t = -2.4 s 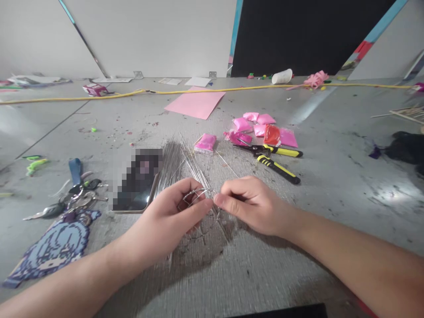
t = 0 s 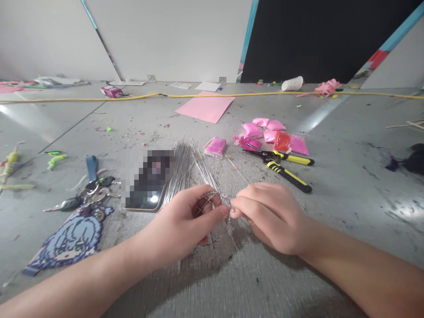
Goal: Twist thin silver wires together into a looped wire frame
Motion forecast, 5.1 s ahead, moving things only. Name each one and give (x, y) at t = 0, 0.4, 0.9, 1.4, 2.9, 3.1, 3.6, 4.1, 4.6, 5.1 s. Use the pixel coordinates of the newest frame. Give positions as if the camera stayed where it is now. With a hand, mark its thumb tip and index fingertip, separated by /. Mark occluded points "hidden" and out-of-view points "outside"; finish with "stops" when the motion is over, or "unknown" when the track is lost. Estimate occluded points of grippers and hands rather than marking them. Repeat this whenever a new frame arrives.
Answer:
left hand: (229, 205)/(217, 218) (231, 204)/(218, 218) (234, 210)/(222, 215) (229, 221)/(211, 222) (218, 205)/(212, 213) (222, 205)/(214, 216) (221, 201)/(209, 212) (218, 205)/(212, 212) (223, 204)/(217, 212) (222, 208)/(216, 218)
right hand: (243, 211)/(231, 215) (247, 214)/(233, 212) (239, 213)/(232, 209) (235, 211)/(232, 215) (223, 215)/(232, 214) (229, 218)/(240, 216) (226, 208)/(235, 213) (224, 216)/(233, 222) (230, 222)/(239, 225) (233, 220)/(249, 234)

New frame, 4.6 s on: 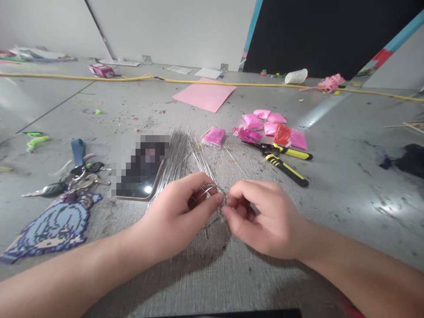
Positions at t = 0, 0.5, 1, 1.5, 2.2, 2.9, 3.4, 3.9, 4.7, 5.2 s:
looped silver wire frame: (209, 202) (210, 202) (212, 196) (217, 206) (214, 202) (219, 207) (217, 206) (216, 204) stops
left hand: (221, 195)/(214, 203) (218, 199)/(212, 209) (229, 201)/(214, 203) (233, 219)/(212, 217) (223, 208)/(218, 204) (226, 208)/(211, 207) (227, 201)/(214, 207) (226, 200)/(215, 206) (224, 201)/(214, 211) (225, 196)/(212, 207)
right hand: (226, 213)/(236, 217) (230, 211)/(246, 226) (236, 198)/(236, 199) (236, 210)/(234, 206) (229, 211)/(241, 211) (238, 210)/(231, 205) (232, 209)/(228, 212) (232, 204)/(231, 208) (228, 200)/(248, 215) (231, 206)/(228, 208)

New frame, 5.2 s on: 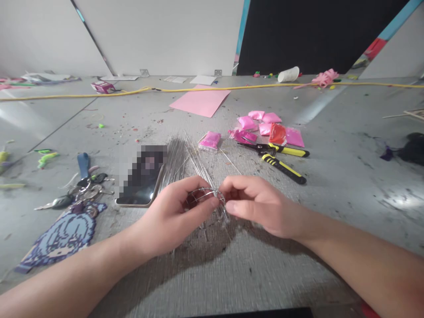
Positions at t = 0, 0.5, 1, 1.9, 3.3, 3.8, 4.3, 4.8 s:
looped silver wire frame: (209, 204) (209, 203) (209, 204) (207, 204) (210, 210) (211, 215) (210, 209) (206, 218)
left hand: (219, 198)/(208, 209) (219, 196)/(211, 207) (218, 198)/(214, 207) (214, 197)/(211, 207) (222, 199)/(208, 211) (219, 217)/(207, 226) (225, 216)/(205, 218) (228, 218)/(213, 221)
right hand: (225, 207)/(223, 209) (221, 230)/(225, 204) (216, 228)/(233, 217) (219, 225)/(224, 210) (223, 207)/(224, 212) (230, 217)/(236, 222) (230, 213)/(229, 215) (233, 218)/(220, 223)

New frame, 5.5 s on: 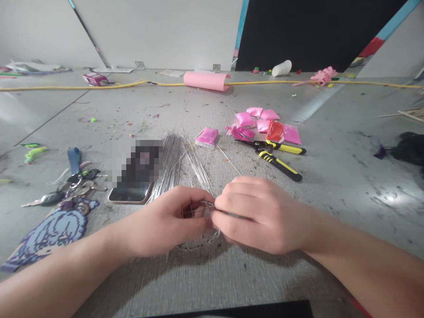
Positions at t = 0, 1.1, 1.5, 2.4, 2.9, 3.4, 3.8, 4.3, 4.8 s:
looped silver wire frame: (199, 224) (200, 218) (199, 219) (198, 218) (199, 235) (203, 199) (206, 197) (207, 201) (208, 202)
left hand: (213, 222)/(209, 228) (218, 204)/(214, 210) (218, 209)/(210, 215) (221, 203)/(214, 209) (225, 217)/(214, 226) (214, 198)/(211, 203) (210, 200)/(210, 195) (209, 206)/(213, 199) (208, 208)/(213, 199)
right hand: (220, 220)/(223, 227) (220, 205)/(215, 206) (225, 204)/(212, 208) (222, 198)/(214, 201) (224, 210)/(212, 210) (224, 197)/(217, 199) (218, 201)/(230, 211) (218, 208)/(227, 215) (213, 204)/(226, 215)

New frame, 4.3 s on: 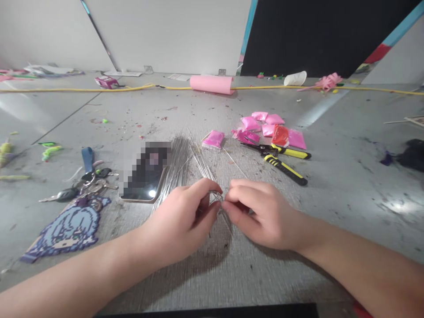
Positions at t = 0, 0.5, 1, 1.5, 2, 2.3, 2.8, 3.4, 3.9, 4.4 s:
left hand: (217, 206)/(220, 199) (217, 208)/(221, 200) (219, 214)/(222, 211) (218, 211)/(222, 205) (214, 223)/(211, 225) (213, 224)/(211, 226) (213, 223)/(212, 224) (213, 224)/(212, 226) (212, 226)/(211, 228) (213, 226)/(210, 229)
right hand: (227, 208)/(236, 216) (223, 205)/(235, 215) (221, 206)/(240, 216) (223, 210)/(244, 219) (223, 214)/(243, 224) (223, 215)/(242, 224) (223, 215)/(239, 224) (223, 215)/(238, 225) (222, 217)/(235, 224) (222, 219)/(233, 224)

